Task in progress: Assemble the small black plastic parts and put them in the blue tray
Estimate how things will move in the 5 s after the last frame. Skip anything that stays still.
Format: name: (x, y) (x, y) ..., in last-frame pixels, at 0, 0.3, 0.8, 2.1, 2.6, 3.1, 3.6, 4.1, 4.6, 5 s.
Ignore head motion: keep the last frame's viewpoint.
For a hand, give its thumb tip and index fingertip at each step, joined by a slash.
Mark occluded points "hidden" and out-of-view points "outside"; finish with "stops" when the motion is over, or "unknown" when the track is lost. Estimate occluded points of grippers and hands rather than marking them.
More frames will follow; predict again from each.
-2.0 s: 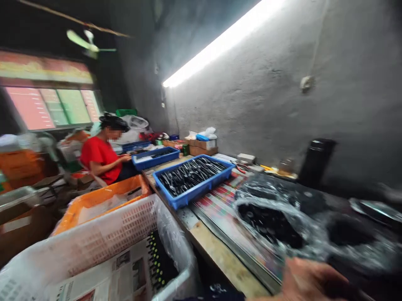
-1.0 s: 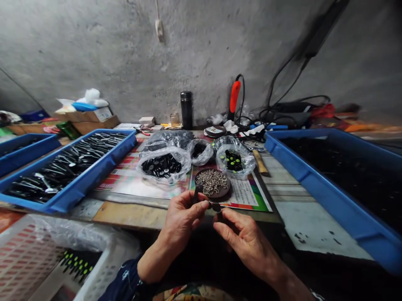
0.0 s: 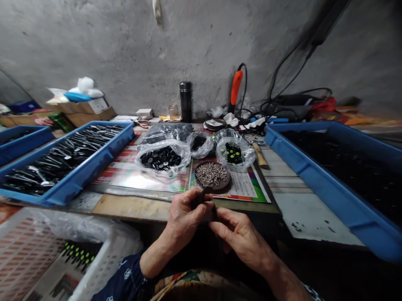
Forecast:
black plastic arm with round pivot: (203, 194) (200, 194) (201, 192) (215, 210) (217, 220) (212, 215) (196, 200) (166, 196) stops
left hand: (212, 202)/(210, 202) (213, 202)/(211, 201) (206, 197)/(202, 198) (220, 218)/(219, 221) (217, 226)/(219, 230) (218, 221)/(215, 229) (197, 203)/(200, 211) (166, 195)/(170, 205) (159, 193)/(166, 204) (166, 197)/(168, 206)
right hand: (209, 221)/(212, 230) (208, 223)/(215, 235) (210, 223)/(206, 212) (214, 226)/(211, 204) (214, 202)/(220, 221) (211, 211)/(215, 220) (193, 197)/(200, 207) (174, 163)/(174, 168) (175, 165)/(175, 167) (183, 162)/(181, 163)

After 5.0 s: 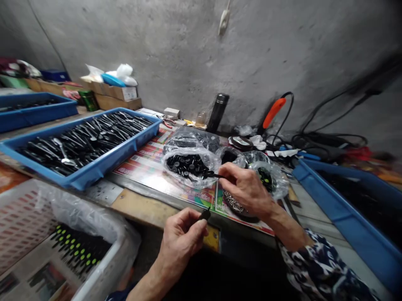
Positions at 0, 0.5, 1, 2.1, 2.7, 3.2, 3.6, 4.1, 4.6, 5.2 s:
black plastic arm with round pivot: (205, 215) (228, 226) (255, 245) (279, 271) (268, 265) (265, 245) (256, 232) (253, 228) stops
small flat black plastic piece: (215, 176) (239, 233) (270, 244) (280, 269) (269, 264) hidden hidden hidden hidden hidden
left hand: (212, 220)/(204, 227) (234, 229)/(226, 236) (267, 253)/(249, 255) (297, 284)/(269, 279) (280, 273)/(259, 275) (279, 253)/(253, 253) (268, 239)/(247, 241) (263, 234)/(244, 239) stops
right hand: (223, 179)/(220, 180) (254, 238)/(248, 240) (282, 242)/(278, 246) (280, 253)/(273, 259) (267, 245)/(263, 258) (286, 216)/(275, 217) (273, 201)/(266, 198) (259, 217)/(255, 208) (256, 214)/(254, 219) (265, 232)/(263, 237)

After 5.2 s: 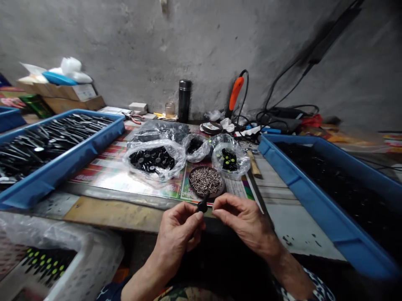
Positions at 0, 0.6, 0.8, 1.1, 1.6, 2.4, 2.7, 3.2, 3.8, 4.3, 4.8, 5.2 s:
black plastic arm with round pivot: (202, 206) (205, 212) (205, 214) (205, 216) (206, 218) (210, 214) (207, 218) (208, 218) (210, 219) (210, 219) (215, 231) (214, 222)
tiny silver screw: (212, 208) (208, 219) (207, 217) (205, 215) (205, 216) hidden hidden hidden hidden hidden hidden hidden
left hand: (206, 211)/(199, 217) (210, 219)/(201, 223) (209, 221)/(203, 225) (205, 222)/(205, 225) (208, 224)/(207, 232) (211, 225)/(206, 233) (213, 226)/(205, 232) (216, 227)/(207, 233) (219, 229)/(209, 235) (217, 228)/(207, 236) (220, 236)/(213, 239) (212, 232)/(217, 224)
right hand: (216, 207)/(215, 212) (212, 218)/(213, 218) (210, 219)/(216, 216) (211, 222)/(218, 220) (206, 222)/(209, 210) (204, 218)/(204, 220) (205, 218)/(202, 221) (206, 218)/(203, 222) (208, 221)/(206, 225) (208, 220)/(204, 224) (216, 215)/(214, 222) (216, 208)/(216, 220)

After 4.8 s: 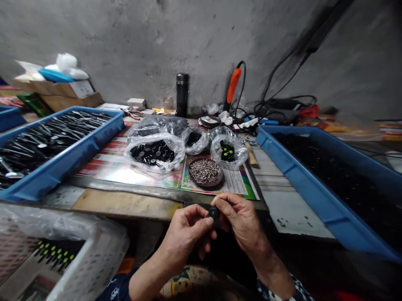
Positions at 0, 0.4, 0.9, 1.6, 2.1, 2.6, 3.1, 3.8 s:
black plastic arm with round pivot: (214, 213) (213, 206) (207, 196) (201, 191) (203, 196) (211, 204) (211, 205) (210, 207)
left hand: (218, 216)/(212, 221) (211, 215)/(216, 207) (209, 201)/(208, 203) (201, 194)/(202, 197) (203, 198)/(201, 200) (211, 208)/(208, 208) (210, 209)/(208, 209) (210, 215)/(207, 214)
right hand: (215, 199)/(213, 207) (215, 193)/(215, 204) (235, 158)/(232, 162) (226, 152)/(228, 153) (226, 182)/(226, 182) (214, 207)/(215, 209) (213, 206)/(218, 208) (211, 209)/(222, 203)

